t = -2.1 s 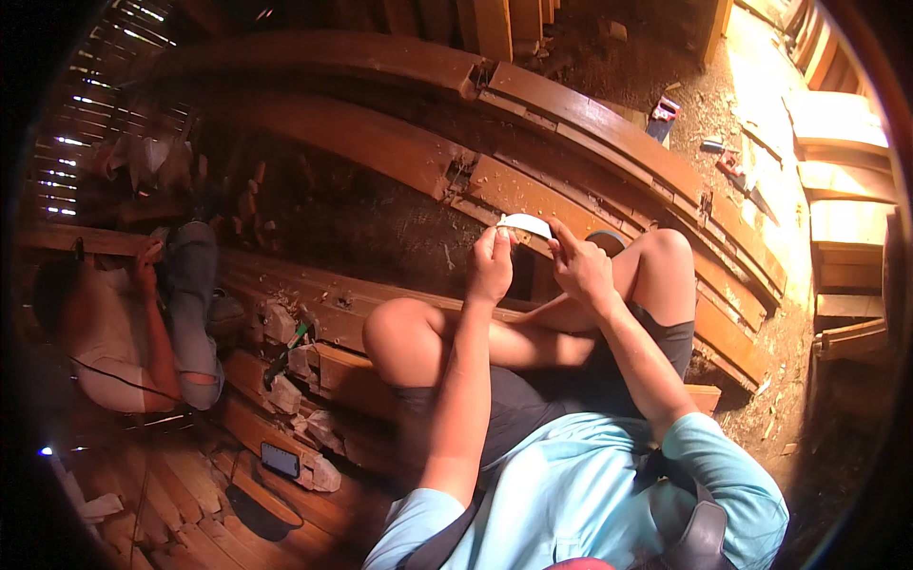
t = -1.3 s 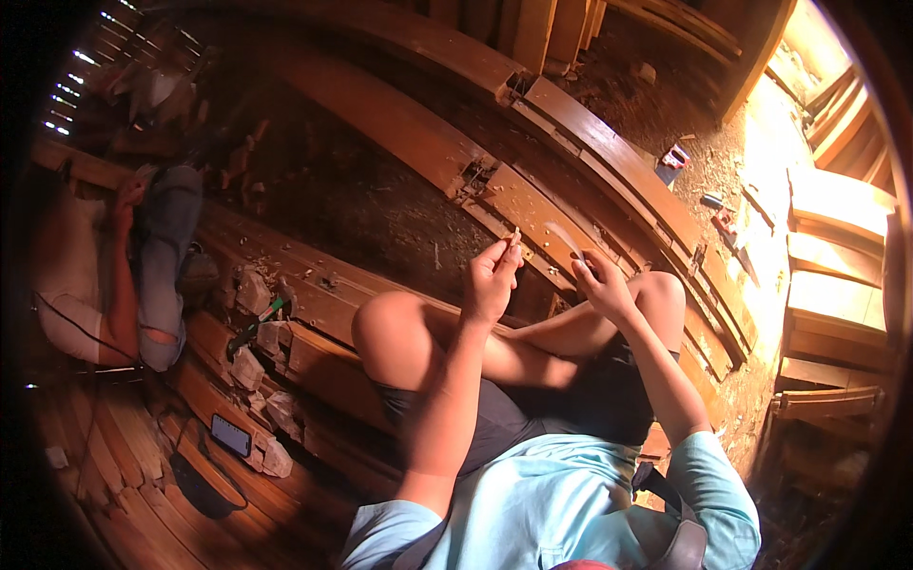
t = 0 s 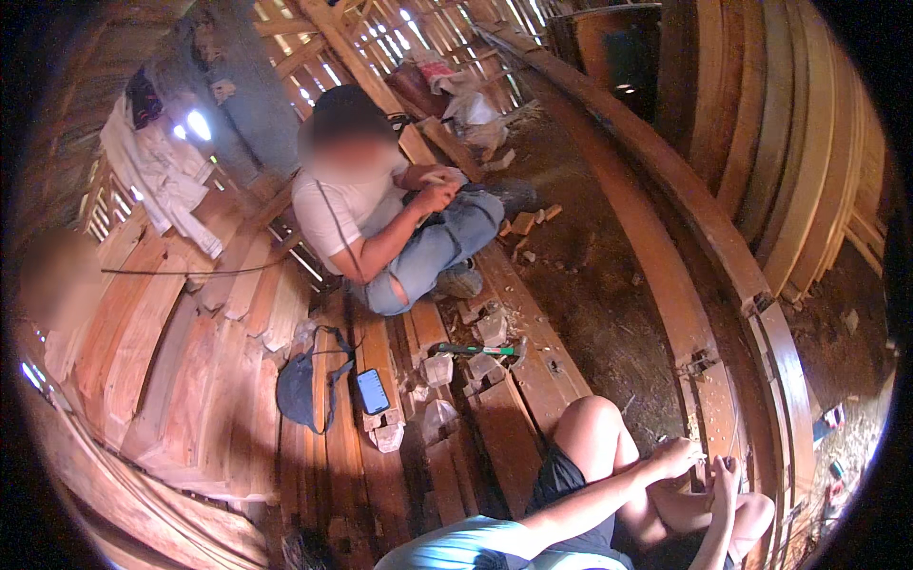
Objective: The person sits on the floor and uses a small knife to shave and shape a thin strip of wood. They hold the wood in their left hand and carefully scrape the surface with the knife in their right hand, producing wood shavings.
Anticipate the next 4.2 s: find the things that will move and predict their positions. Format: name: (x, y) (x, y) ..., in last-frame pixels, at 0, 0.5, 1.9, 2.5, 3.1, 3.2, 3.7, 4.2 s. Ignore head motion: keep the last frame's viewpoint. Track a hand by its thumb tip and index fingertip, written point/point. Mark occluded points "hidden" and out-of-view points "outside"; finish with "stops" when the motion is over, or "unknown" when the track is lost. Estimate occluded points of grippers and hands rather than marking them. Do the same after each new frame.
small knife: (709, 453) (713, 441) (703, 434) (707, 441) (700, 435) stops
thin strip of wood: (699, 456) (694, 457) (690, 418) (690, 411) (695, 420) stops
left hand: (696, 454)/(694, 455) (695, 462)/(696, 466) (690, 421)/(692, 427) (686, 411)/(685, 423) (690, 422)/(685, 432) (693, 419)/(688, 429) (689, 419)/(689, 426) (690, 422)/(683, 432)
right hand: (717, 455)/(718, 459) (706, 461)/(717, 451) (704, 460)/(712, 441) (705, 470)/(715, 448) (699, 462)/(708, 440) stops

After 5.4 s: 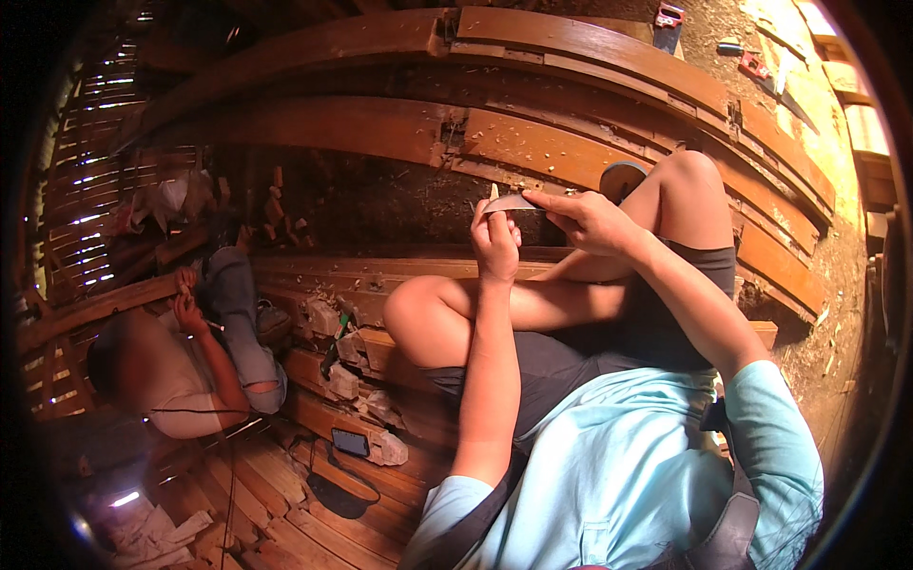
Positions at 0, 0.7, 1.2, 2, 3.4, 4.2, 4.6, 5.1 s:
small knife: (518, 202) (517, 201) (515, 201) (524, 198) (527, 195) (537, 173) (521, 194) (523, 193)
right hand: (557, 219)/(530, 194) (555, 218)/(531, 194) (553, 220)/(533, 193) (563, 216)/(539, 181) (564, 213)/(540, 185) (565, 193)/(560, 172) (556, 212)/(536, 183) (556, 210)/(537, 185)

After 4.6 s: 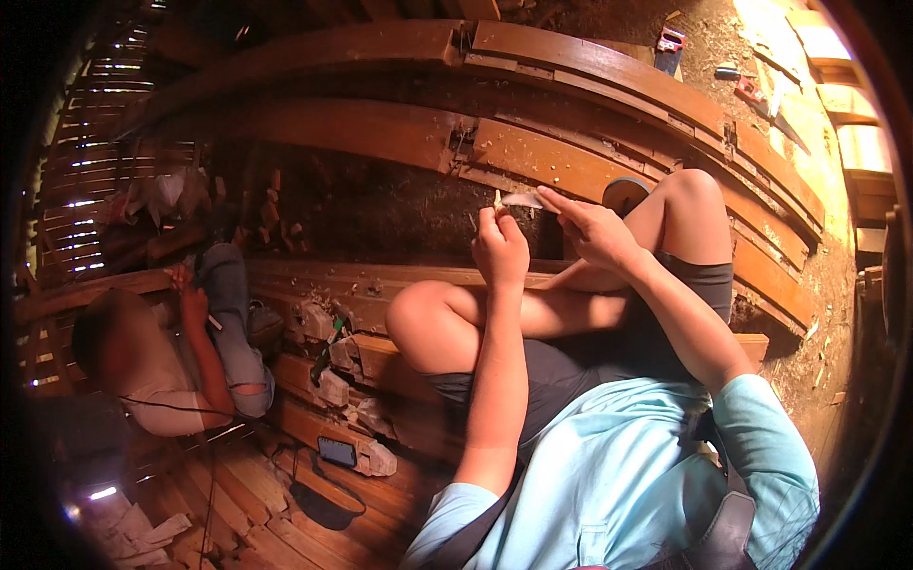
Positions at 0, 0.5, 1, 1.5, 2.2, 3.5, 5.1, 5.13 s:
small knife: (529, 201) (530, 200) (560, 191) (568, 191) (560, 182) (522, 217) (528, 210) (528, 209)
thin strip of wood: (498, 202) (503, 196) (541, 202) (561, 203) (555, 209) (495, 213) (497, 206) (497, 206)
left hand: (503, 209)/(504, 218) (509, 209)/(510, 216) (543, 214)/(540, 212) (568, 211)/(563, 211) (550, 200)/(558, 215) (492, 214)/(504, 220) (501, 213)/(505, 215) (502, 213)/(505, 215)
right hand: (562, 220)/(544, 191) (561, 219)/(544, 194) (562, 191)/(556, 198) (567, 198)/(564, 191) (559, 197)/(549, 183) (558, 233)/(540, 212) (561, 222)/(543, 203) (562, 224)/(544, 203)

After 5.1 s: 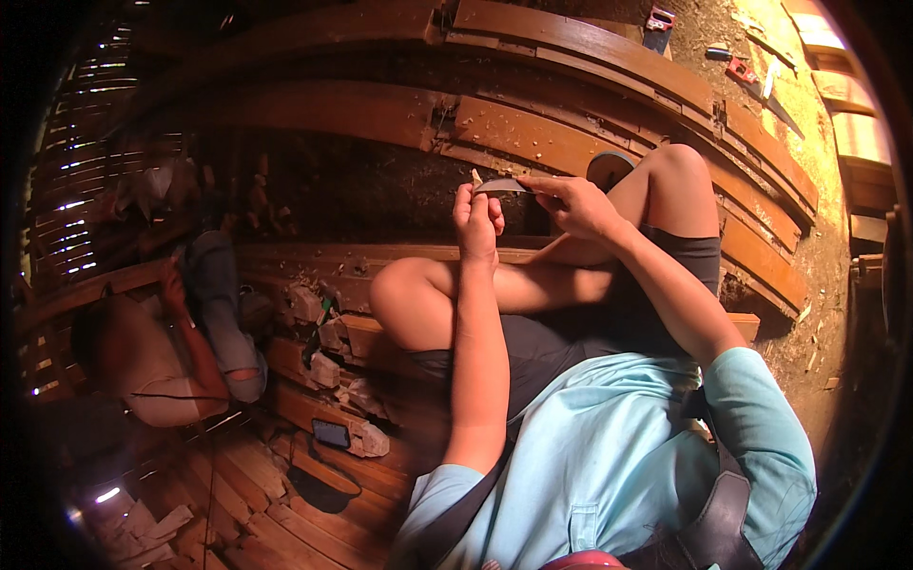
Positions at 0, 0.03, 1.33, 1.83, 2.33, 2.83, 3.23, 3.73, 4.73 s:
small knife: (508, 185) (508, 185) (550, 188) (550, 186) (549, 186) (535, 176) (518, 171) stops
thin strip of wood: (476, 182) (477, 182) (538, 192) (541, 191) (542, 191) (512, 176) (474, 181) (484, 177) (476, 177)
left hand: (481, 189)/(485, 191) (482, 189)/(485, 191) (538, 196)/(534, 198) (540, 195)/(536, 197) (541, 195)/(537, 197) (511, 181)/(519, 190) (476, 182)/(489, 185) (483, 183)/(487, 187) (483, 182)/(478, 184)
right hand: (542, 197)/(523, 178) (544, 199)/(524, 178) (544, 213)/(551, 212) (546, 214)/(554, 213) (549, 218)/(555, 213) (549, 192)/(550, 174) (552, 194)/(538, 168) stops

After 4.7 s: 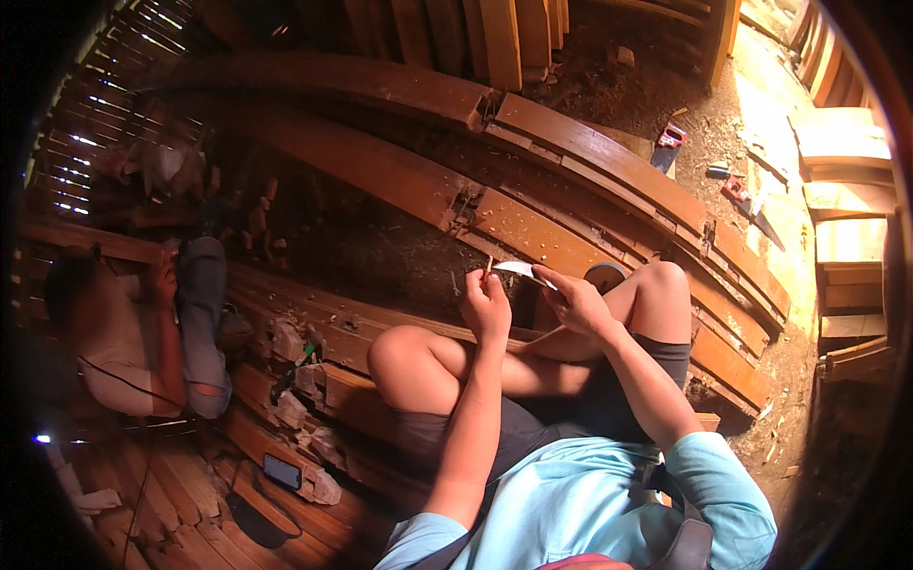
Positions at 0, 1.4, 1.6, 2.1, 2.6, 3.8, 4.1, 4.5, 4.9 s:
small knife: (522, 269) (518, 277) (519, 275) (519, 279) (518, 271) (517, 267) (531, 237) (534, 243) (522, 269)
left hand: (494, 273)/(488, 273) (484, 272)/(487, 276) (483, 273)/(485, 275) (483, 275)/(483, 277) (479, 272)/(480, 274) (495, 269)/(495, 264) (510, 264)/(512, 261) (497, 257)/(502, 255) (497, 271)/(502, 273)
right hand: (550, 292)/(541, 269) (546, 297)/(534, 275) (546, 297)/(535, 275) (547, 301)/(535, 278) (547, 294)/(536, 273) (542, 285)/(530, 268) (558, 258)/(553, 242) (556, 265)/(548, 242) (550, 287)/(536, 267)

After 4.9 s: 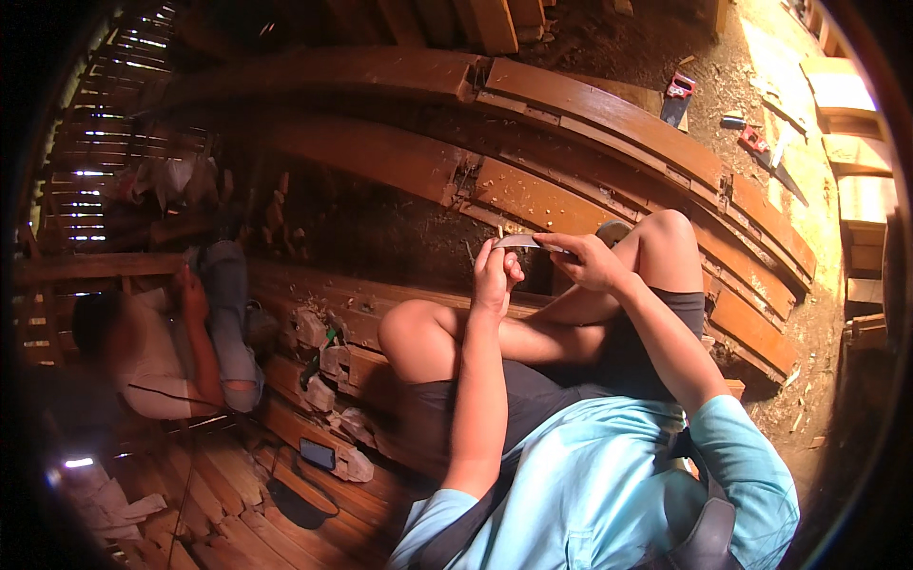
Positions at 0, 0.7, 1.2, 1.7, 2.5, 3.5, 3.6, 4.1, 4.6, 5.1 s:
small knife: (525, 241) (542, 232) (522, 267) (565, 196) (519, 255) (522, 252) (524, 251) (563, 187) (519, 254) (527, 243)
thin strip of wood: (501, 238) (468, 256) (492, 264) (501, 253) (497, 253) (498, 249) (500, 248) (516, 264) (487, 247) (490, 239)
left hand: (501, 244)/(506, 245) (475, 262)/(486, 265) (483, 264)/(492, 284) (496, 257)/(499, 277) (495, 259)/(501, 270) (500, 254)/(505, 252) (502, 252)/(508, 252) (514, 271)/(522, 281) (487, 255)/(492, 253) (493, 246)/(497, 245)
right hand: (556, 257)/(540, 237) (571, 253)/(565, 226) (554, 288)/(539, 263) (588, 238)/(587, 212) (551, 275)/(536, 249) (553, 276)/(538, 250) (557, 273)/(541, 246) (581, 228)/(579, 203) (546, 278)/(532, 249) (551, 265)/(541, 240)

